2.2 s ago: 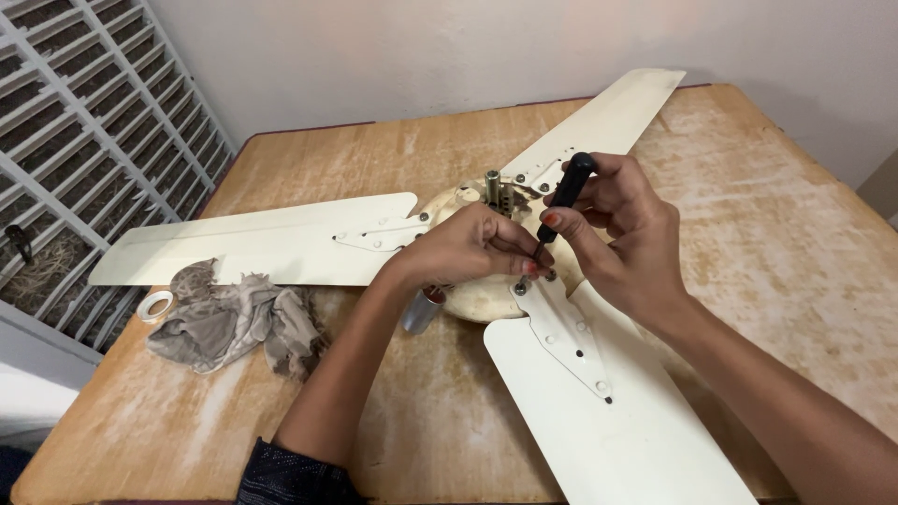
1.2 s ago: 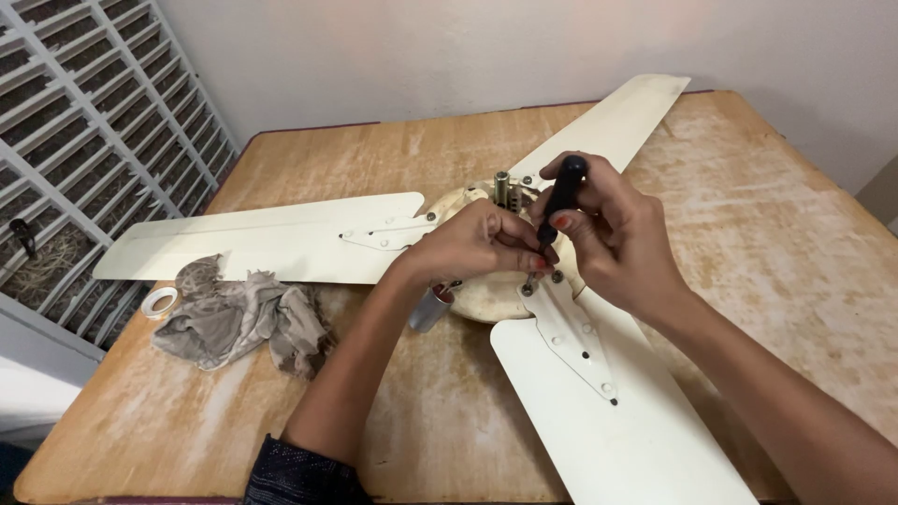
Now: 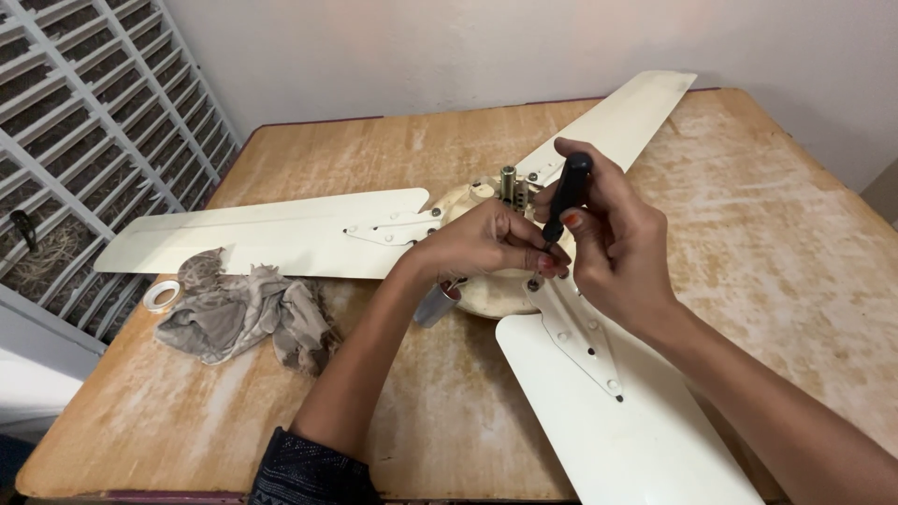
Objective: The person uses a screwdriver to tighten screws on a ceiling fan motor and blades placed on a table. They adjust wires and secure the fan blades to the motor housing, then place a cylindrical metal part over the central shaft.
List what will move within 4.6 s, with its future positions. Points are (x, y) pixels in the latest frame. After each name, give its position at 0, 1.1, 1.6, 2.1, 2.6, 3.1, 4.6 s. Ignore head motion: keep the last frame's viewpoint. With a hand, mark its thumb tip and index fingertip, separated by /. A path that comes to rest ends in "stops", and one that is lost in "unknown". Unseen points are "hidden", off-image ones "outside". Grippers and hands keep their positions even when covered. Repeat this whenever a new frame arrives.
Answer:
black-handled screwdriver: (560, 213) (575, 205) (575, 208) (578, 209) (576, 208) (584, 213) (523, 263)
left hand: (549, 270)/(561, 263) (553, 267)/(561, 261) (552, 268)/(559, 263) (555, 268)/(565, 260) (551, 267)/(562, 259) (554, 263)/(562, 256) (428, 212)/(406, 193)
right hand: (581, 212)/(565, 146) (561, 205)/(588, 147) (560, 209)/(584, 155) (571, 205)/(575, 158) (547, 222)/(544, 206) (561, 216)/(560, 216) (493, 300)/(506, 250)

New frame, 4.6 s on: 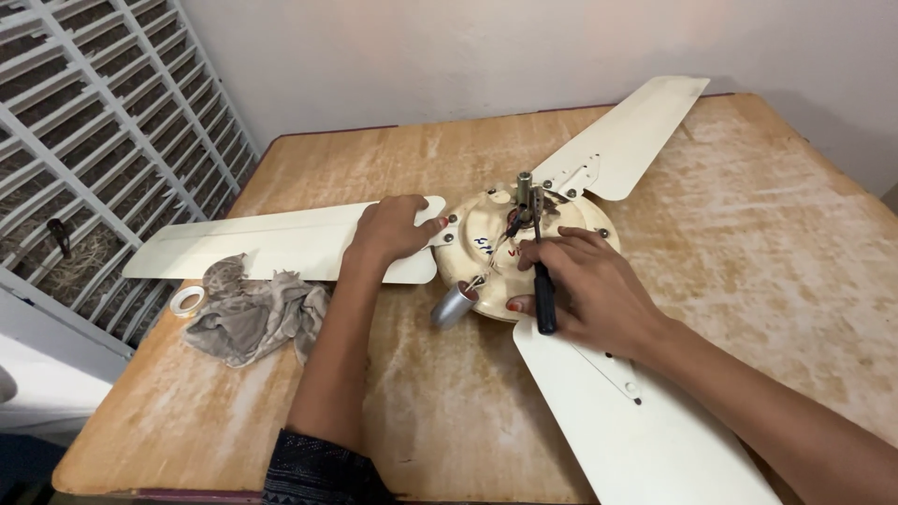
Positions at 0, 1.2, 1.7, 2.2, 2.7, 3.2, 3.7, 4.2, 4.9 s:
black-handled screwdriver: (542, 274) (517, 333) (531, 338) (535, 330) (525, 333) (536, 329) (364, 324) (353, 296) (345, 275)
cream three-blade ceiling fan: (526, 250) (524, 247) (516, 250) (524, 248) (516, 254) (518, 252) (508, 266) (527, 251) (530, 248)
crumpled grey-brown rag: (262, 316) (262, 316) (262, 316) (262, 316) (262, 316) (262, 316) (290, 354) (282, 359) (260, 341)
left hand: (445, 223)/(422, 204) (451, 239)/(436, 225) (456, 241)/(438, 229) (460, 221)/(431, 199) (443, 224)/(427, 212) (421, 260)/(411, 232) (312, 377)/(298, 349) (314, 378)/(309, 352) (339, 362)/(329, 324)
right hand: (512, 310)/(524, 260) (536, 354)/(501, 315) (554, 358)/(517, 327) (556, 356)/(521, 321) (544, 361)/(509, 323) (545, 342)/(521, 312) (371, 336)/(354, 319) (374, 321)/(346, 291) (374, 300)/(339, 277)

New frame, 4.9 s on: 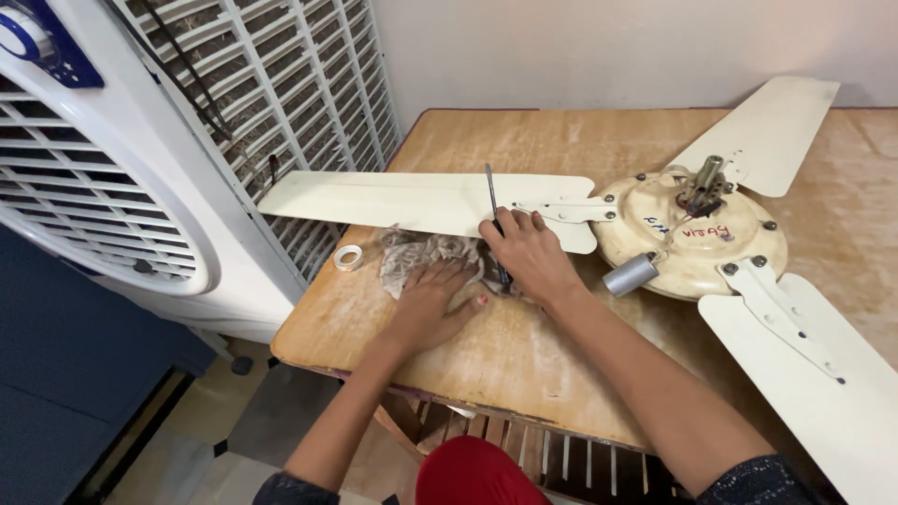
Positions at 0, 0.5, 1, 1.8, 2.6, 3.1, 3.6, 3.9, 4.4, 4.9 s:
black-handled screwdriver: (498, 229) (494, 256) (496, 268) (502, 300) (589, 278) (583, 308) (567, 337) (570, 337) (633, 251) (645, 217)
cream three-blade ceiling fan: (689, 229) (694, 237) (694, 239) (698, 247) (701, 257) (701, 274) (700, 299) (697, 299) (702, 303) (699, 292)
crumpled grey-brown rag: (441, 265) (432, 271) (436, 261) (442, 245) stops
left hand: (482, 302)/(472, 270) (474, 298)/(464, 266) (448, 280)/(452, 254) (458, 290)/(472, 264) (455, 300)/(475, 271) (451, 322)/(473, 298) (433, 355)/(454, 334) (469, 372)/(482, 339) (590, 312)/(581, 281) (602, 279)/(591, 272)
right hand: (517, 256)/(495, 229) (502, 262)/(493, 250) (502, 270)/(494, 259) (512, 296)/(496, 283) (602, 293)/(594, 271) (605, 297)/(593, 289) (597, 330)/(582, 325) (592, 338)/(580, 328) (590, 238)/(625, 258) (616, 228)/(612, 225)

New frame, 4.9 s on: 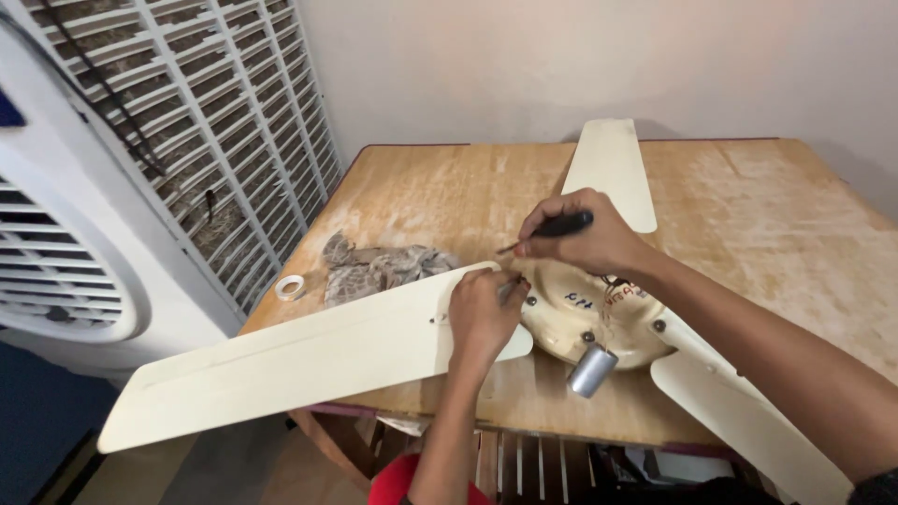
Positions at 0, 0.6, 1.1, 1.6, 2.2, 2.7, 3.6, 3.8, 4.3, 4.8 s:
black-handled screwdriver: (547, 231) (558, 211) (562, 218) (559, 223) (540, 225) (538, 216) (527, 215) stops
left hand: (524, 288)/(515, 283) (514, 290)/(515, 282) (518, 288)/(517, 272) (520, 289)/(516, 273) (517, 274)/(524, 260) (519, 271)/(526, 261) stops
right hand: (525, 242)/(522, 240) (545, 226)/(551, 214) (548, 223)/(552, 223) (545, 234)/(552, 233) (543, 240)/(537, 232) (541, 234)/(530, 221) (537, 204)/(527, 165) (529, 204)/(522, 168) (519, 197)/(522, 184) (517, 207)/(519, 193)

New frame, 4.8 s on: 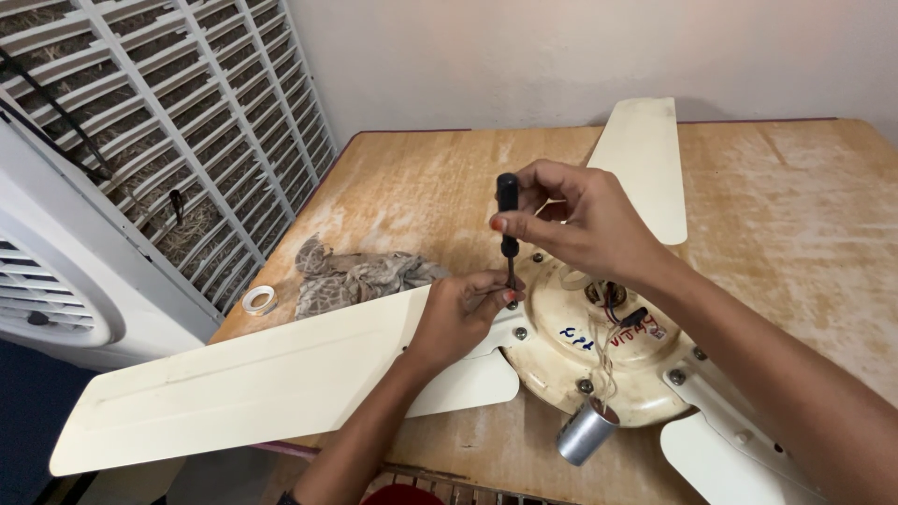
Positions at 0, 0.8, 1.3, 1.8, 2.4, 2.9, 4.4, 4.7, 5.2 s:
black-handled screwdriver: (509, 234) (518, 235) (518, 228) (519, 228) (518, 230) (523, 230) (523, 248) stops
left hand: (513, 292)/(520, 287) (514, 295)/(519, 287) (511, 293)/(518, 285) (514, 294)/(518, 279) (513, 295)/(517, 283) (515, 296)/(515, 282) (522, 314)/(524, 305) stops
right hand: (501, 226)/(506, 206) (504, 218)/(498, 187) (508, 215)/(503, 167) (510, 215)/(508, 155) (505, 218)/(503, 178) (504, 228)/(508, 177) (514, 239)/(514, 211) (515, 240)/(510, 215) (509, 251)/(507, 230)

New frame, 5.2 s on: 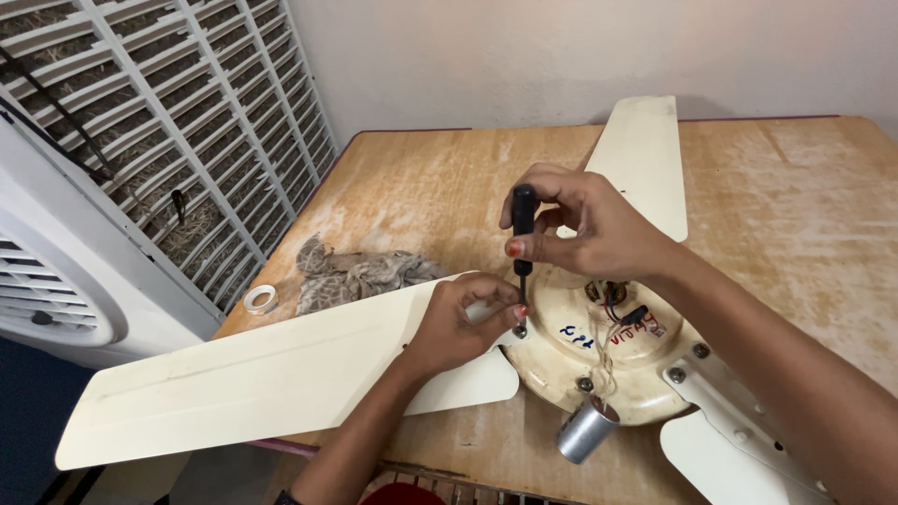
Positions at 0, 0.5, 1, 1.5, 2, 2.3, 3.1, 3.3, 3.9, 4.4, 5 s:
right hand: (509, 250)/(507, 229) (522, 242)/(499, 196) (516, 231)/(495, 206) (517, 226)/(488, 193) (525, 223)/(493, 185) (514, 221)/(489, 184) (516, 220)/(494, 188) (524, 221)/(495, 188) (508, 229)/(486, 185) (526, 218)/(497, 187) (518, 215)/(496, 193)

